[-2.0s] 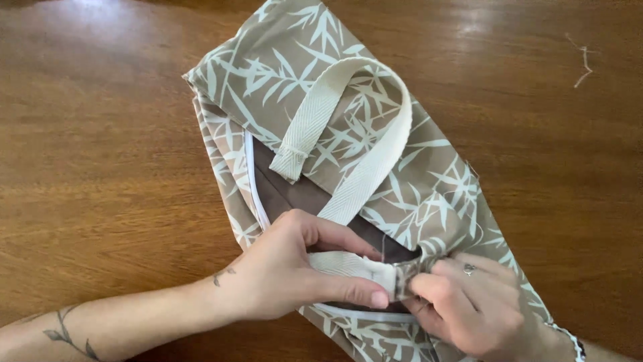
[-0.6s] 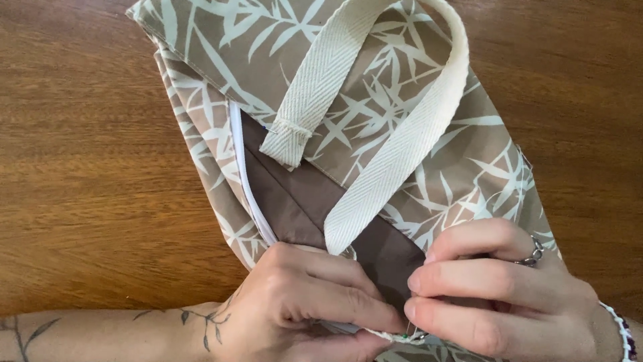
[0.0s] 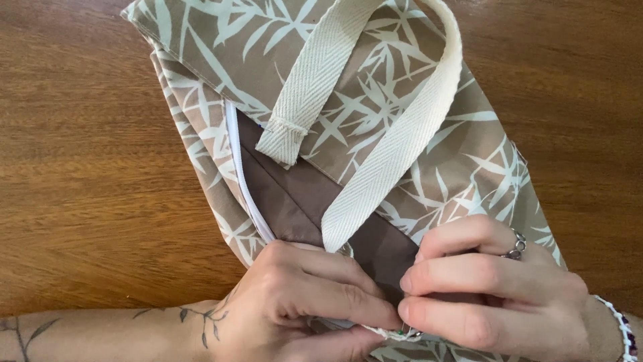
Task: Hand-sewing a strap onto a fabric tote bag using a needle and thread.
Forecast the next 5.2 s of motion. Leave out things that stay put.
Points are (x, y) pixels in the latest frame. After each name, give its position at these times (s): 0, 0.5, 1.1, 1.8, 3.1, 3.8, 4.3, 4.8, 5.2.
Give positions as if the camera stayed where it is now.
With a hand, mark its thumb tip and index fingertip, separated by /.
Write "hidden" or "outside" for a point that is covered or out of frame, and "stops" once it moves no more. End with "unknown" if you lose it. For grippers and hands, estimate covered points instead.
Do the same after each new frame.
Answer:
beige leaf-print tote bag: (357, 171) (359, 177) (358, 178) (360, 184) (386, 189) (374, 188) (372, 190) (370, 191) (375, 195)
cream webbing strap: (392, 161) (392, 163) (390, 165) (392, 165) (406, 162) (402, 170) (403, 165) (402, 168) (404, 173)
sewing needle with white thread: (404, 324) (404, 330) (394, 308) (398, 327) outside (621, 134) (628, 141) (619, 138) outside
left hand: (385, 337)/(400, 326) (388, 339)/(403, 329) (383, 329)/(393, 313) (383, 327)/(389, 310) (383, 317)/(371, 309) (394, 332)/(397, 320) (393, 324)/(390, 314) (392, 337)/(391, 328) (385, 345)/(397, 322)
right hand: (435, 316)/(409, 311) (436, 320)/(408, 320) (390, 343)/(396, 339) (414, 333)/(493, 302) outside (422, 262)/(391, 255) (536, 345)/outside (590, 333)/(582, 342) outside

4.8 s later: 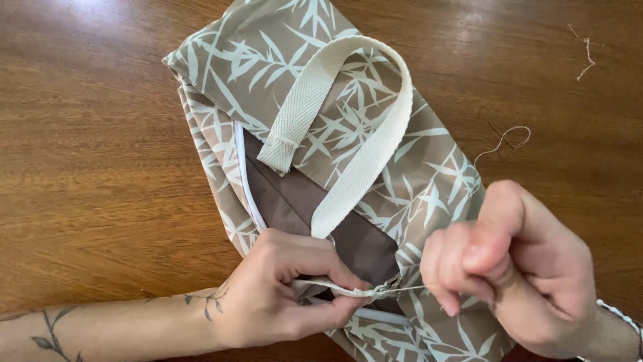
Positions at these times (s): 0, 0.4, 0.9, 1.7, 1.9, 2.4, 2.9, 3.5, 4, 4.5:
sewing needle with white thread: (501, 136) (506, 137) (487, 131) (505, 151) (497, 150) (382, 297) (378, 296) stops
left hand: (362, 300)/(362, 295) (355, 304)/(365, 287) (352, 307)/(359, 287) (353, 309)/(356, 289) (350, 309)/(354, 289) (344, 304)/(354, 287) stops
right hand: (482, 260)/(480, 270) (470, 322)/(466, 340) (428, 349)/(454, 353) (502, 141)/(512, 142) (495, 138)/(506, 141) (381, 303)/(380, 296) (384, 306)/(379, 297) (385, 308)/(379, 300) (383, 310)/(376, 297) (383, 305)/(375, 294)

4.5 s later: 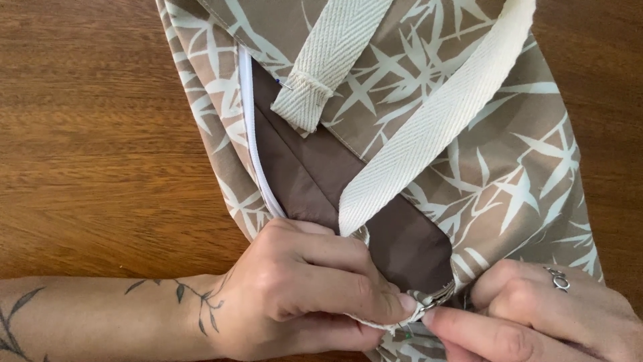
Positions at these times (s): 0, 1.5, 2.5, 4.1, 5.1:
sewing needle with white thread: (419, 319) (415, 318) (436, 307) hidden (444, 296)
left hand: (388, 339)/(406, 312) (388, 335)/(409, 311) (400, 309)/(407, 290) (384, 297)/(401, 298) (396, 302)/(408, 302)
right hand: (431, 329)/(421, 313) (432, 305)/(428, 324) (436, 301)/(443, 300) unknown

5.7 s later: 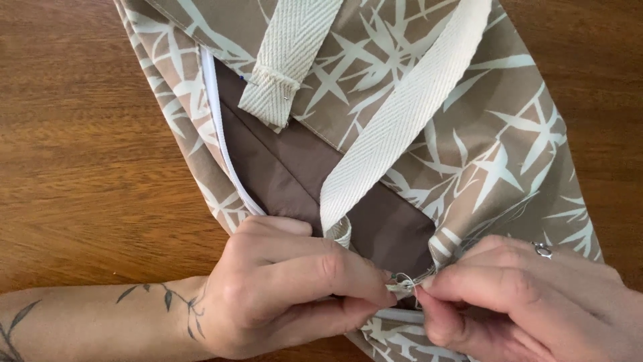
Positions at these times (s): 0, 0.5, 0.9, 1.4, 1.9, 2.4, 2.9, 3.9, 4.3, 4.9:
beige leaf-print tote bag: (367, 161) (363, 165) (364, 170) (371, 175) (371, 175) (371, 175) (370, 175) (372, 176) stops
sewing needle with white thread: (415, 288) (426, 287) (430, 296) (455, 270) (527, 170) (605, 148) (599, 144) (604, 138) (614, 148) outside
left hand: (381, 292)/(378, 291) (387, 328)/(396, 252) (402, 295)/(403, 286) (402, 292)/(403, 281) (403, 299)/(403, 286) (409, 309)/(414, 290) (399, 319)/(403, 284) (396, 310)/(389, 285) (395, 303)/(388, 286) (394, 311)/(388, 296)
right hand: (412, 289)/(428, 280) (440, 295)/(431, 286) (441, 304)/(442, 286) (454, 262)/(462, 259) (539, 165)/(540, 147) (433, 295)/(415, 245) (497, 286)/(468, 269) (541, 244)/(557, 266) (511, 253)/(515, 275) (459, 279)/(475, 296)

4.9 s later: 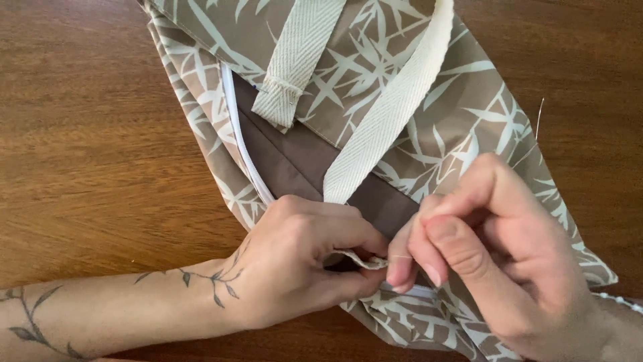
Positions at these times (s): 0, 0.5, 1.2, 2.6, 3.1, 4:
cream webbing strap: (380, 126) (393, 120) (565, 93) stops
sewing needle with white thread: (540, 119) (574, 122) outside outside (588, 195) outside
left hand: (388, 277)/(382, 263) (393, 271)/(386, 260) (571, 253)/(604, 181) (596, 321)/(614, 248) (469, 168)/(372, 176) (506, 127)/(408, 171)
right hand: (435, 230)/(449, 244) (553, 192)/(537, 184) unknown

